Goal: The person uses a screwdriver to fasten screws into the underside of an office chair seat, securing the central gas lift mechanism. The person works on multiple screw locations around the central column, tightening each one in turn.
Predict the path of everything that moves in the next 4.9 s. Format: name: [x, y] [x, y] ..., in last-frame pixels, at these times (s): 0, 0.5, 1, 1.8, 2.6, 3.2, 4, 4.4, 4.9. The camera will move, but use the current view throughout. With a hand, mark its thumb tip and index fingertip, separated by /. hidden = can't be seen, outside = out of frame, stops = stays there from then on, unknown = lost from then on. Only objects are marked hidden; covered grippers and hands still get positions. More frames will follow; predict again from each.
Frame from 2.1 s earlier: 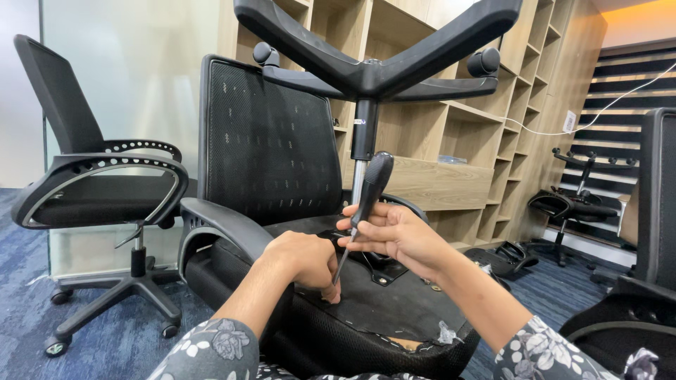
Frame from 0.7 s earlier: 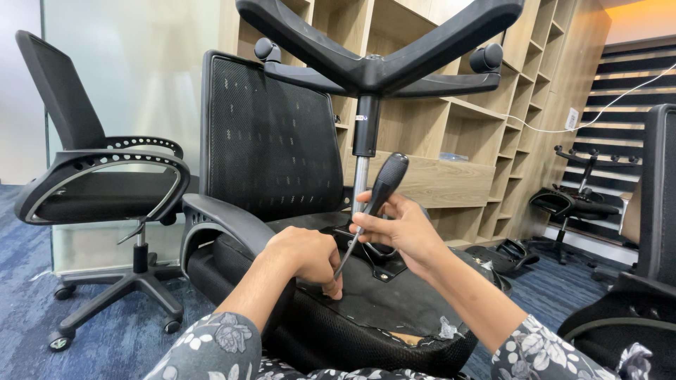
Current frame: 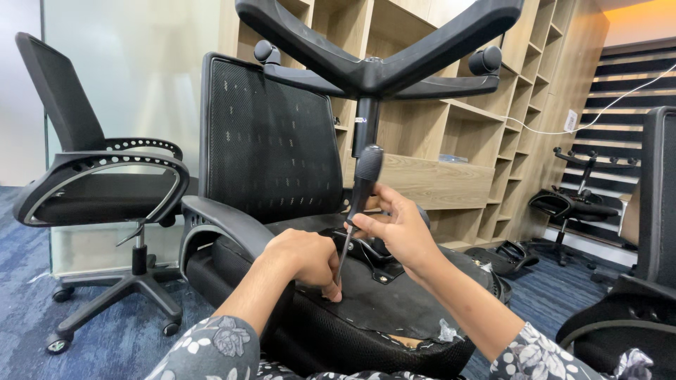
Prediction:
black-handled flathead screwdriver: [359, 201] [330, 205] [329, 223] [389, 213] [387, 243] stops
left hand: [334, 303]/[330, 292] [336, 299]/[324, 297] [330, 299]/[329, 296] [338, 284]/[328, 285] [348, 295]/[348, 298] [341, 281]/[347, 279] [334, 294]/[346, 289] [343, 296]/[345, 291] [345, 299]/[347, 282]
right hand: [356, 217]/[354, 189] [335, 226]/[337, 220] [336, 243]/[334, 221] [389, 204]/[384, 217] [389, 234]/[378, 247] [384, 235]/[375, 249] stops

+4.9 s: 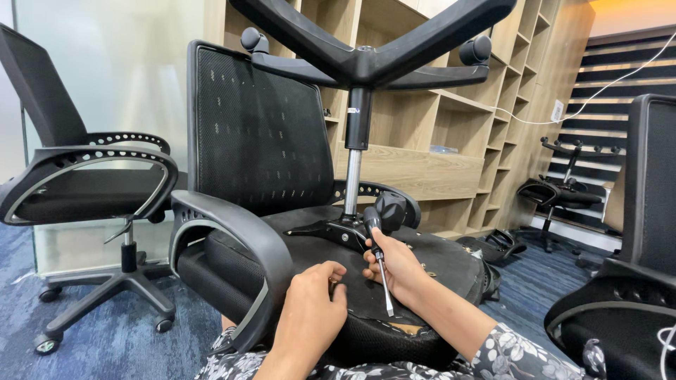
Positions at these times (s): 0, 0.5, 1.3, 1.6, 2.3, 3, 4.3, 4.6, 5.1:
black-handled flathead screwdriver: [375, 234] [374, 235] [374, 236] [372, 235] [373, 236] [374, 235] [387, 205] [384, 204] [363, 199]
left hand: [339, 288]/[340, 271] [333, 281]/[339, 263] [328, 285]/[343, 271] [338, 280]/[342, 266] [346, 281]/[326, 262] [343, 280]/[333, 265] [332, 276]/[335, 280] stops
right hand: [376, 230]/[369, 244] [376, 230]/[369, 244] [375, 230]/[367, 245] [374, 231]/[366, 246] [374, 230]/[367, 246] [376, 229]/[368, 243] [393, 207]/[375, 189] [387, 205]/[363, 192] [353, 227]/[333, 225]

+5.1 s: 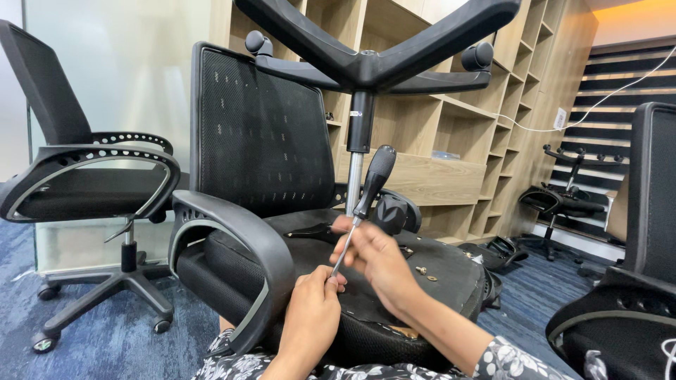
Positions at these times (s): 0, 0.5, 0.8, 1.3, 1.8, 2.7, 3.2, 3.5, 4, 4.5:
black-handled flathead screwdriver: [365, 201] [363, 199] [363, 198] [365, 200] [366, 199] [351, 202] [370, 202] stops
right hand: [355, 229]/[335, 226] [344, 244]/[335, 248] [344, 244]/[337, 250] [345, 245]/[335, 247] [346, 243]/[338, 245] [340, 246]/[338, 251] [347, 241]/[344, 246] stops

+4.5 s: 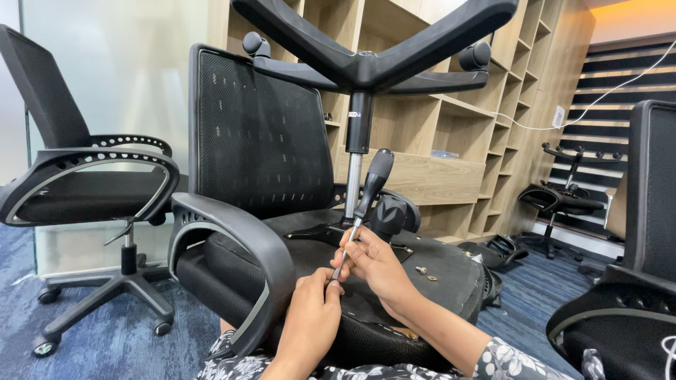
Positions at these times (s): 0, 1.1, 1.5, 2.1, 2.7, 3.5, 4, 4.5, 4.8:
black-handled flathead screwdriver: [365, 203] [360, 200] [367, 201] [378, 207] [378, 212] [391, 214] [379, 208] [376, 206] [372, 204]
left hand: [334, 282]/[337, 288] [333, 279]/[334, 277] [334, 279]/[334, 278] [330, 281]/[338, 278] [334, 283]/[338, 275] [339, 282]/[331, 269] [337, 282]/[336, 278] stops
right hand: [347, 242]/[341, 245] [341, 245]/[346, 253] [341, 247]/[334, 248] [346, 245]/[344, 252] [348, 243]/[345, 257] [362, 234]/[354, 250] [350, 240]/[346, 253] [345, 243]/[342, 254] [343, 244]/[340, 256]

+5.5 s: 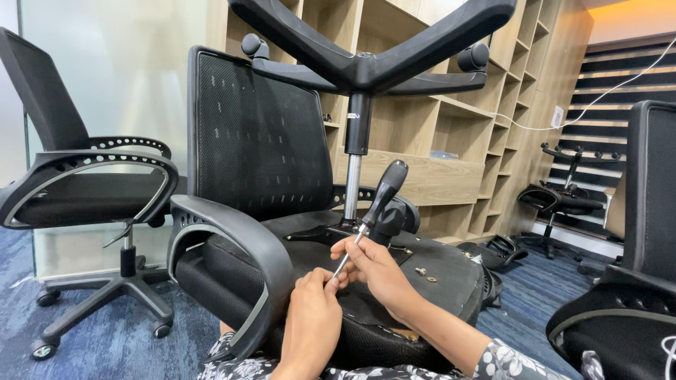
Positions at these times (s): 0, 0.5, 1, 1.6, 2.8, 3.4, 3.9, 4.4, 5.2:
black-handled flathead screwdriver: [375, 210] [360, 202] [360, 205] [358, 202] [372, 209] [375, 210] [362, 204] [363, 203] [379, 211]
right hand: [349, 242]/[335, 255] [341, 247]/[335, 261] [336, 251]/[340, 260] [336, 253]/[340, 259] [344, 249]/[334, 255] [348, 247]/[333, 250] [338, 250]/[335, 260] stops

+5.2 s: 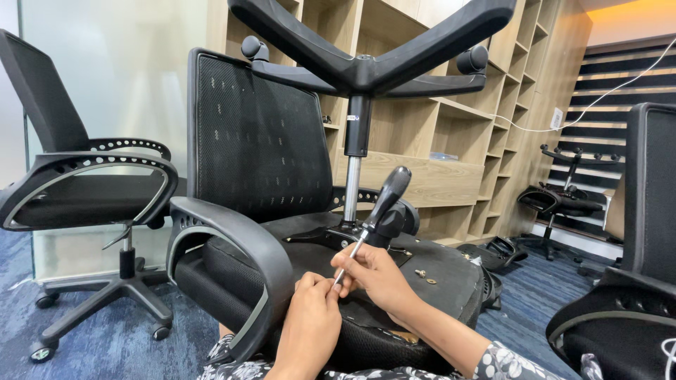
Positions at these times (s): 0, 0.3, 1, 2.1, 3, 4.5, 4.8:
black-handled flathead screwdriver: [378, 213] [374, 211] [368, 211] [372, 212] [379, 217] [347, 206] [363, 210]
right hand: [338, 257]/[332, 264] [342, 256]/[331, 262] [334, 259]/[344, 272] [336, 259]/[341, 272] [336, 261]/[342, 271] [340, 254]/[341, 261] [339, 254]/[347, 258]

